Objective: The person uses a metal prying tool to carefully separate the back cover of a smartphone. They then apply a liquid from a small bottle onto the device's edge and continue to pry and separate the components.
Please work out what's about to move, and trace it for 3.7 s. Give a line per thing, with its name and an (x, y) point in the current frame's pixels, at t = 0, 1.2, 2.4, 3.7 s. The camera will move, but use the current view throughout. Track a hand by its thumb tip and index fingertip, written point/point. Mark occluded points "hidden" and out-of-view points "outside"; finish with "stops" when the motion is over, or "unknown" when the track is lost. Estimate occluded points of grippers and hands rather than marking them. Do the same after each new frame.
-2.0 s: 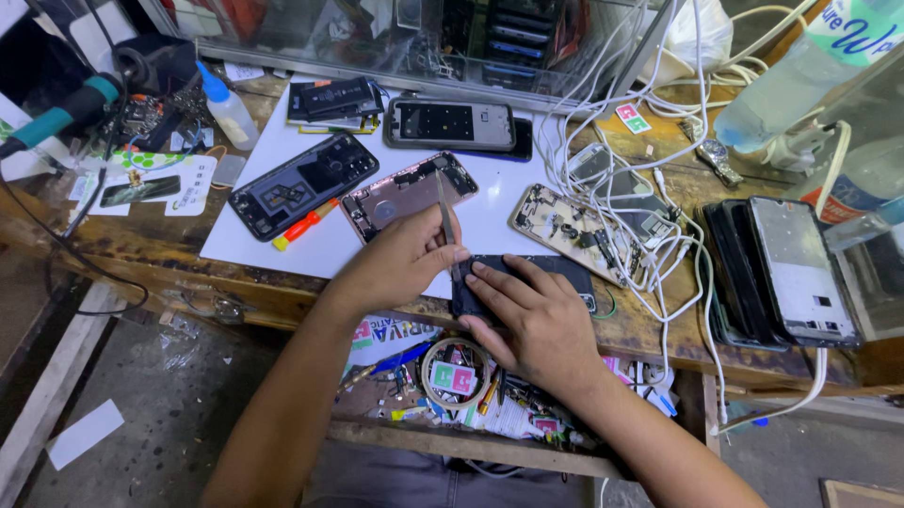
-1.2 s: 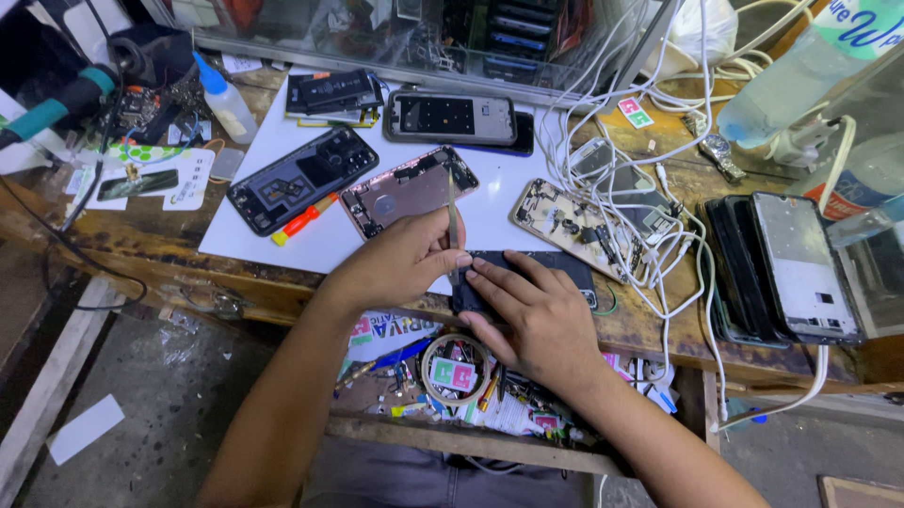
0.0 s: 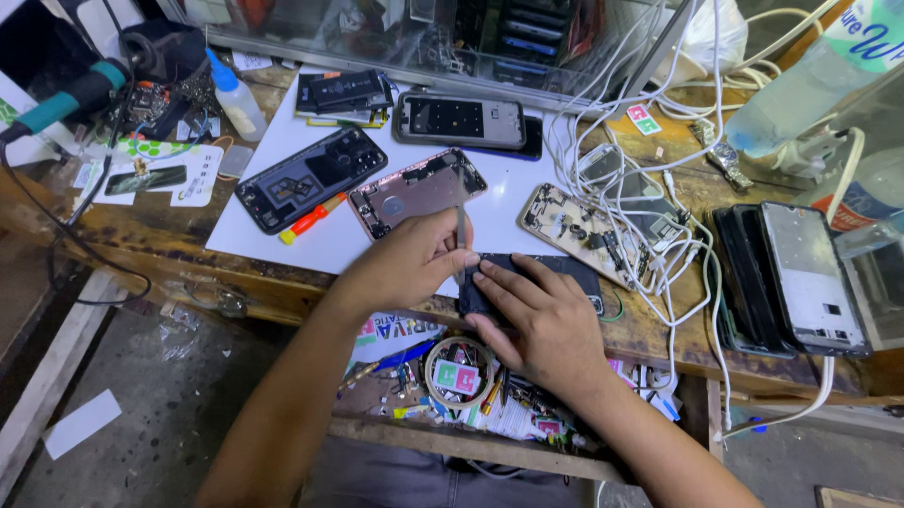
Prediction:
thin metal prying tool: (460, 229) (462, 229) (451, 271) (444, 243)
left hand: (474, 258)/(464, 250) (474, 259)/(463, 249) (457, 286)/(471, 266) (453, 254)/(443, 248)

